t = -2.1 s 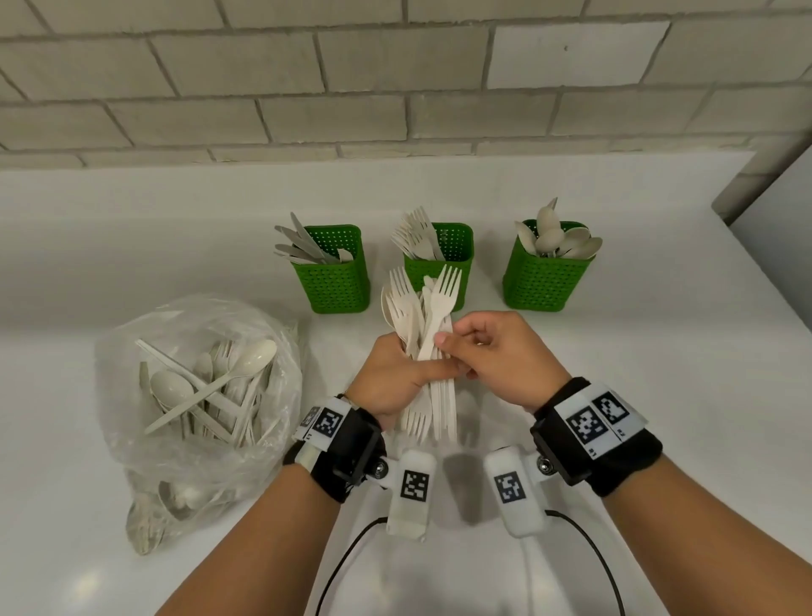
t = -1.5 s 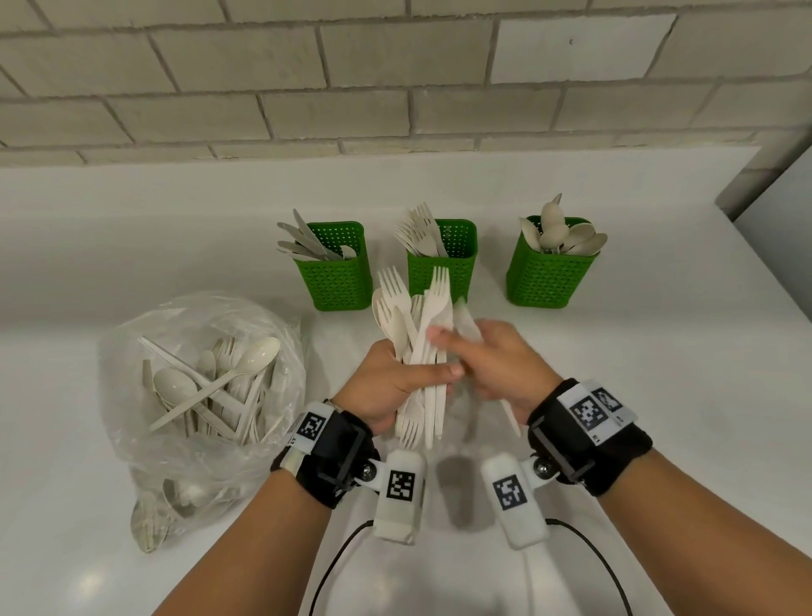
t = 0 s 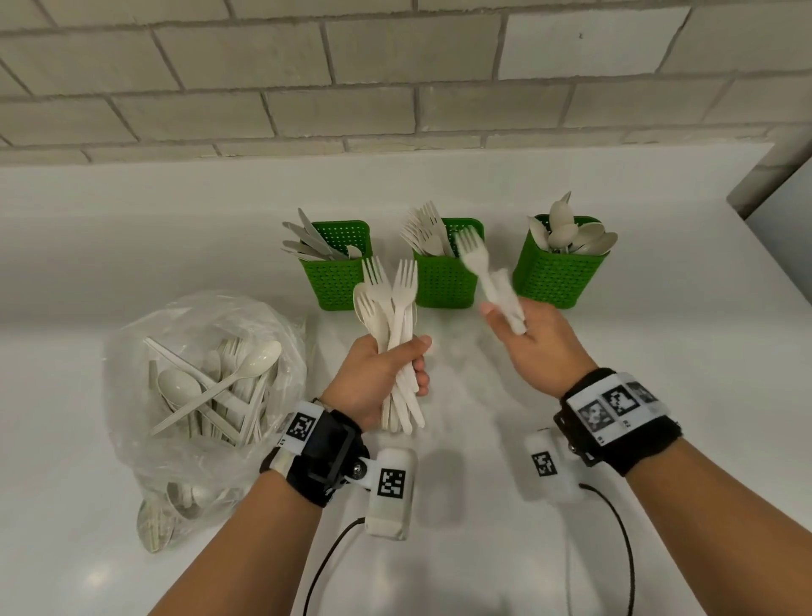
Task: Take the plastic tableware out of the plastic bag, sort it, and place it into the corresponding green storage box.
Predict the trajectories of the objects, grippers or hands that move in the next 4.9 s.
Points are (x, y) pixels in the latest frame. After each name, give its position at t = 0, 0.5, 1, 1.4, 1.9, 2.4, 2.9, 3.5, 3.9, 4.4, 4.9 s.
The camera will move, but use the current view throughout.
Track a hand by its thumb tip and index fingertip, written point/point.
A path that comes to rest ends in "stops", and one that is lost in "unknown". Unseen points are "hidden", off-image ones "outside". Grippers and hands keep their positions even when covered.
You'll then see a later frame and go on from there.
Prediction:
bunch of white plastic cutlery: (395, 337) (428, 342) (413, 345) (411, 359) (405, 342) (414, 341) (414, 338) (420, 338) (440, 331) (458, 346) (445, 334)
small bunch of white plastic forks: (492, 282) (469, 304) (487, 308) (452, 332) (490, 293) (459, 332) (491, 319) hidden hidden hidden hidden
left hand: (429, 340)/(424, 350) (460, 369)/(466, 352) (432, 334)/(448, 346) (442, 342)/(450, 362) (425, 327)/(439, 334) (430, 323)/(450, 323) (436, 318)/(459, 324) (463, 369)/(460, 320) (472, 355)/(466, 322) (462, 391)/(481, 340) (472, 370)/(468, 340)
right hand: (480, 308)/(500, 338) (434, 337)/(450, 356) (454, 302)/(464, 342) (447, 351)/(445, 353) (482, 313)/(505, 338) (430, 339)/(428, 338) (455, 326)/(451, 339) (409, 353)/(400, 340) (436, 366)/(426, 355) (453, 385)/(437, 355) (466, 370)/(461, 364)

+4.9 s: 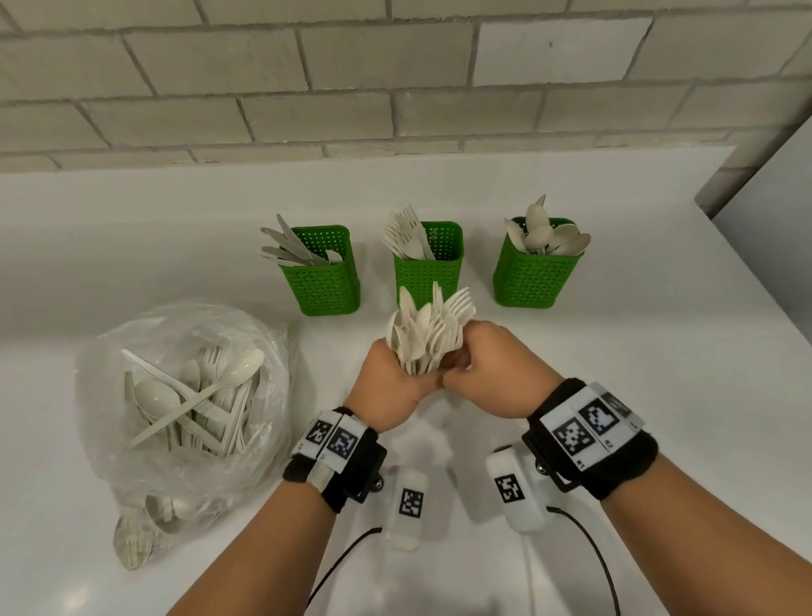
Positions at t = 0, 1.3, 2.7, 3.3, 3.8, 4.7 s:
bunch of white plastic cutlery: (426, 337) (407, 337) (390, 334) (321, 322) (305, 323) (392, 324)
pair of white plastic knives: hidden (483, 275) (477, 295) (365, 167) (297, 243) hidden
left hand: (454, 371)/(449, 342) (448, 371)/(454, 362) (422, 363)/(423, 355) (365, 339)/(364, 333) (348, 339)/(350, 332) (431, 334)/(444, 336)
right hand: (448, 372)/(442, 366) (435, 286)/(444, 300) (462, 297)/(449, 321) (346, 164)/(352, 180) (309, 215)/(328, 210) (446, 293)/(445, 298)

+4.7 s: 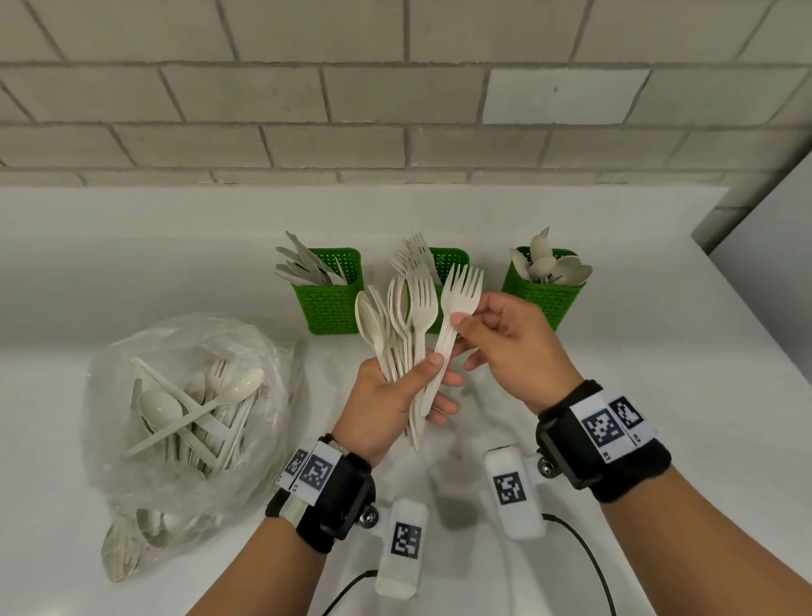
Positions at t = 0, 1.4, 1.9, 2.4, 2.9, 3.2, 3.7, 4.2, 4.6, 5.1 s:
bunch of white plastic cutlery: (401, 345) (374, 344) (418, 342) (421, 335) (400, 335) (403, 333) (395, 331) stops
few white plastic forks: (450, 324) (434, 265) (441, 262) hidden hidden hidden hidden hidden hidden hidden
pair of white plastic spoons: hidden hidden hidden (444, 353) (608, 200) (604, 214) (601, 229) (603, 215) (579, 262) (572, 267)
left hand: (438, 357)/(450, 359) (410, 357)/(421, 363) (441, 363)/(439, 375) (441, 365)/(425, 322) (419, 358)/(418, 358) (425, 357)/(421, 367) (418, 357)/(414, 367) stops
right hand: (454, 318)/(453, 322) (443, 265)/(431, 253) (423, 319)/(441, 290) (424, 326)/(439, 335) (621, 147)/(630, 167) (613, 173)/(620, 185) (619, 176)/(645, 171) (610, 179)/(614, 170) (603, 262)/(562, 259) (563, 294)/(559, 258)

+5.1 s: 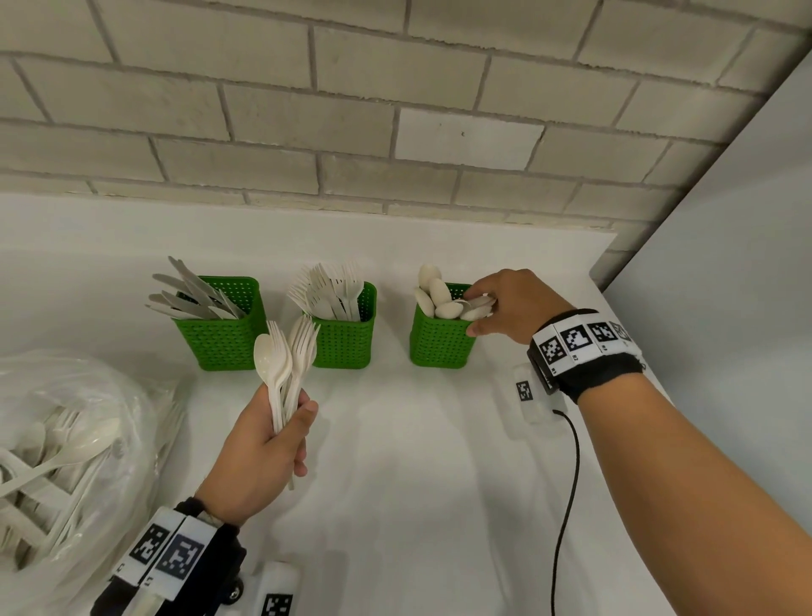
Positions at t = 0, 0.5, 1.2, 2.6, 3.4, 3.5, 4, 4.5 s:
bunch of white plastic cutlery: (284, 372) (290, 371) (294, 369) (271, 379) (263, 367) (270, 365) (281, 371) (275, 363)
pair of white plastic spoons: (472, 306) (446, 294) (437, 291) (427, 292) stops
few white plastic forks: hidden hidden hidden (322, 367) (334, 296) hidden hidden hidden
white plastic fork: hidden hidden hidden hidden (290, 344) (298, 346) (312, 349) (398, 250)
left hand: (312, 402)/(308, 410) (314, 401)/(313, 410) (321, 398)/(315, 410) (294, 398)/(312, 389) (278, 387)/(299, 382) (287, 387)/(307, 381) (304, 389)/(325, 381) (278, 386)/(300, 395)
right hand: (467, 332)/(465, 295) (455, 321)/(453, 317) (462, 312)/(455, 292) (330, 350)/(318, 354) (338, 269)/(342, 265) (301, 291)/(309, 278) (324, 323)/(326, 300) (439, 216)/(437, 202)

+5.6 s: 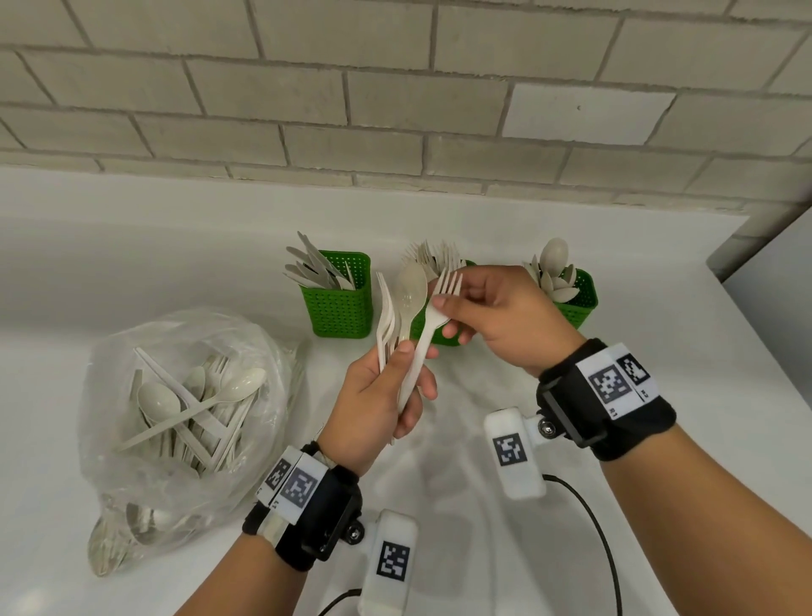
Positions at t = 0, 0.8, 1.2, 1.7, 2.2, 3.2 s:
bunch of white plastic cutlery: (397, 328) (396, 333) (389, 330) (373, 330) (374, 327) (379, 315)
white plastic fork: (428, 334) (427, 343) (500, 300) (482, 241) (460, 265) (461, 271)
white plastic fork: hidden hidden (395, 327) (375, 335) (377, 332) (497, 219)
left hand: (404, 339)/(434, 352) (409, 351)/(407, 342) (430, 366)/(406, 346) (411, 360)/(390, 354) (401, 345)/(391, 360) (383, 345)/(390, 355)
right hand: (436, 299)/(429, 301) (413, 302)/(414, 292) (479, 243)/(490, 241) (465, 195)/(473, 202) (458, 240)/(463, 251) (528, 184)/(516, 185)

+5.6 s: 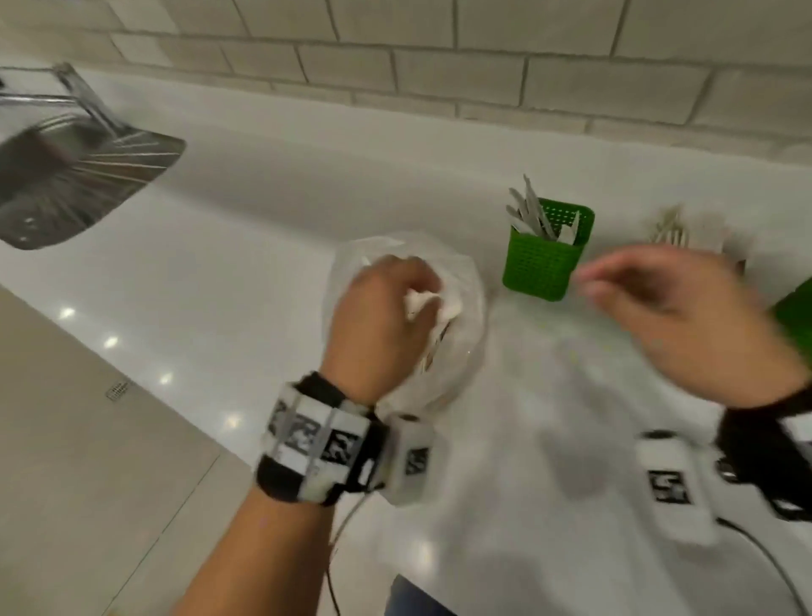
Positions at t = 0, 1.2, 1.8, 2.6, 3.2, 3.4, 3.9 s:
large handful of white plastic cutlery: hidden hidden hidden (390, 277) (449, 158) (418, 174) (647, 162)
clear plastic bag of cutlery: (412, 318) (409, 328) (397, 333) (411, 333) (381, 321) stops
left hand: (436, 302)/(439, 287) (341, 290)/(368, 253) (331, 271)/(371, 245) (345, 272)/(373, 262) (412, 248)/(406, 157) (484, 232)/(472, 189) (748, 246)/(721, 215)
right hand: (581, 281)/(572, 274) (389, 320)/(393, 325) (414, 360)/(408, 333) (448, 271)/(443, 255) (417, 234)/(430, 222) (415, 239)/(412, 217) (572, 323)/(613, 241)

